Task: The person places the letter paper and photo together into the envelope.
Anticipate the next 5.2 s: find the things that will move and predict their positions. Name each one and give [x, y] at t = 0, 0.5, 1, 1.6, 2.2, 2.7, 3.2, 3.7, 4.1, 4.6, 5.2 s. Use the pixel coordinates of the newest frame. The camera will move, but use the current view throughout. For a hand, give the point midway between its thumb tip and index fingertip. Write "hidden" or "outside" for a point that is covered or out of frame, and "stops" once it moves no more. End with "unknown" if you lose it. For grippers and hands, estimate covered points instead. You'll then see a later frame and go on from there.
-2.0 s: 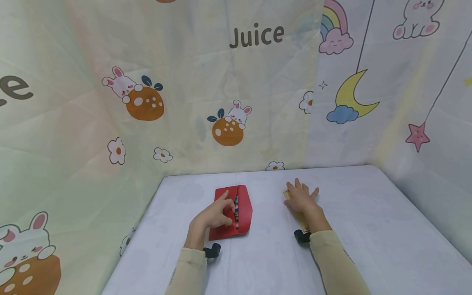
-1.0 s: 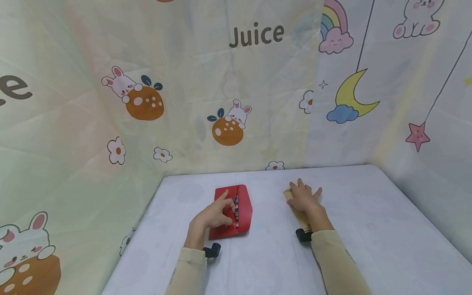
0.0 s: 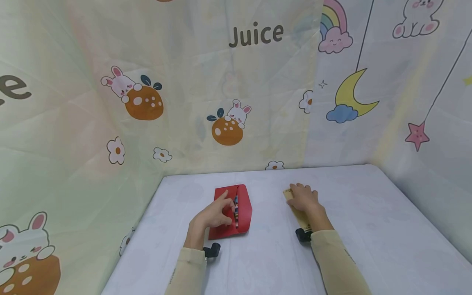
folded tan letter paper: [298, 211] [298, 211] [298, 212] [296, 210] [294, 209] [293, 209] [289, 200] [288, 197] [286, 189] [283, 188] [281, 186]
right hand: [292, 194] [292, 195] [290, 195] [291, 197] [290, 193] [287, 194] [289, 188] [289, 187] [290, 183] [287, 183] [284, 183]

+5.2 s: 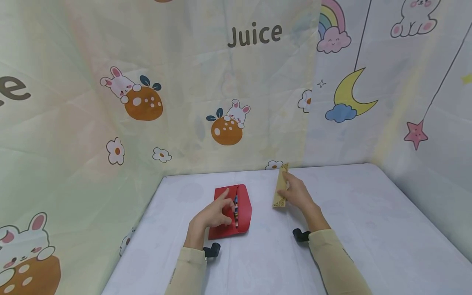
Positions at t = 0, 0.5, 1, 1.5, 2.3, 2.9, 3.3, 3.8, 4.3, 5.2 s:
folded tan letter paper: [280, 186] [277, 186] [273, 187] [270, 188] [264, 190] [261, 190] [259, 192] [257, 192] [256, 193] [253, 195]
right hand: [284, 182] [281, 182] [276, 183] [273, 184] [266, 186] [263, 187] [260, 188] [259, 190] [257, 191] [254, 193]

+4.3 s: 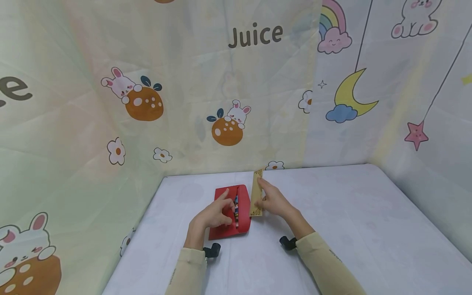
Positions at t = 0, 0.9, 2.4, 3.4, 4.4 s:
folded tan letter paper: [257, 193] [253, 195] [246, 199] [243, 202] [243, 207]
right hand: [258, 191] [254, 193] [248, 198] [245, 202] [243, 206]

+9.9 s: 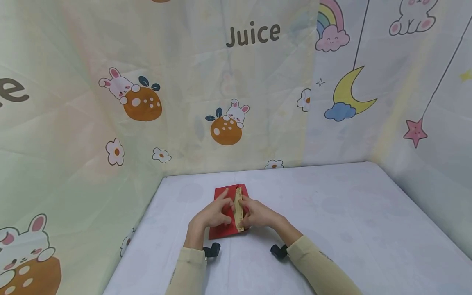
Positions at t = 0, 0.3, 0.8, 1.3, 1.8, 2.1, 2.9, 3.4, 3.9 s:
right hand: [239, 213] [239, 214] [237, 216] [236, 219] [237, 220] [236, 222] stops

